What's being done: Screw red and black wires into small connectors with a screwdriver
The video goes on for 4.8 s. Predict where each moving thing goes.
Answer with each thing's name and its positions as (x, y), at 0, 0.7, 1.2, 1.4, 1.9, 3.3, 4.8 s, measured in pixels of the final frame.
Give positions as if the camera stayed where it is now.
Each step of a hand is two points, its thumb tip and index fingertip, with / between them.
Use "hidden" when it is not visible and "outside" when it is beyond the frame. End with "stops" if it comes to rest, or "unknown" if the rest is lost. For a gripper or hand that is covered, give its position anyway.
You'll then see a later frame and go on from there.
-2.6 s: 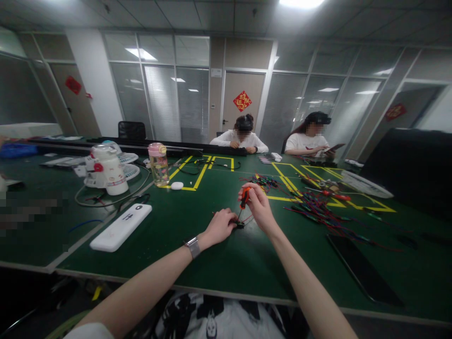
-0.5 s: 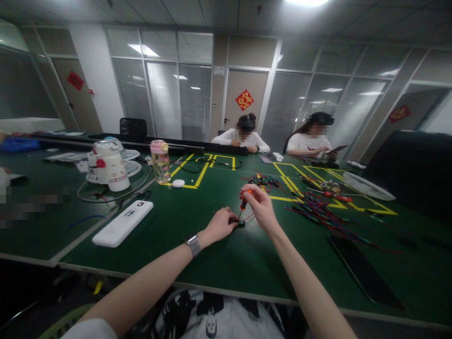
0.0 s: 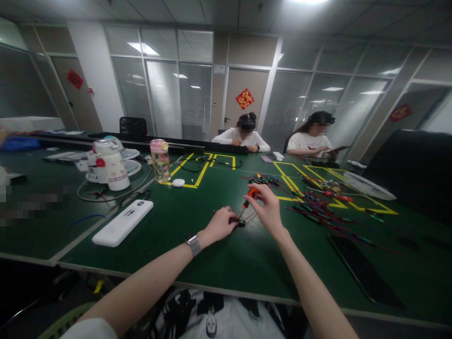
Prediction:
right hand: (247, 196)/(246, 187) (240, 200)/(234, 191) (251, 190)/(252, 184) (252, 190)/(253, 185) (245, 199)/(243, 191) (245, 194)/(240, 197) (244, 199)/(242, 188)

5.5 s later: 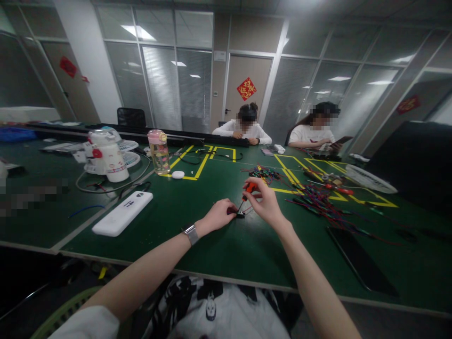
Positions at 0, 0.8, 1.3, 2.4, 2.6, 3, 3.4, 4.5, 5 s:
right hand: (245, 193)/(244, 183) (246, 186)/(243, 175) (244, 187)/(244, 176) (244, 182)/(246, 174) (245, 182)/(245, 172) (249, 180)/(248, 175) stops

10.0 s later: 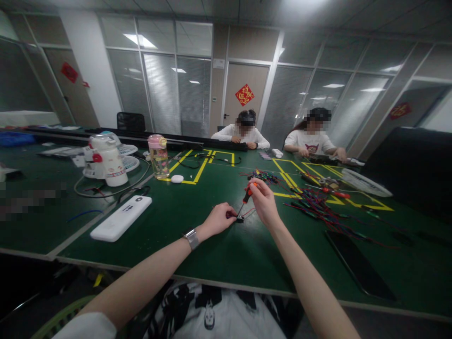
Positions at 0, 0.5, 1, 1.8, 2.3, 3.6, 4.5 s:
right hand: (251, 186)/(250, 182) (251, 185)/(247, 184) (252, 184)/(247, 184) (248, 187)/(245, 185) (251, 184)/(245, 182) stops

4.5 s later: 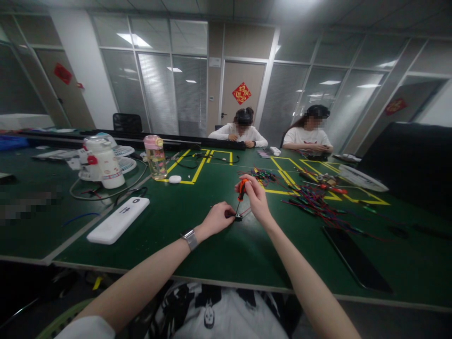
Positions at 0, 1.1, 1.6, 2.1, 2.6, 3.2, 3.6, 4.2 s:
right hand: (246, 183)/(240, 179) (244, 188)/(241, 179) (241, 187)/(238, 181) (243, 186)/(240, 178) (238, 189)/(236, 184) (244, 186)/(241, 183) (245, 183)/(240, 180) (248, 182)/(243, 181)

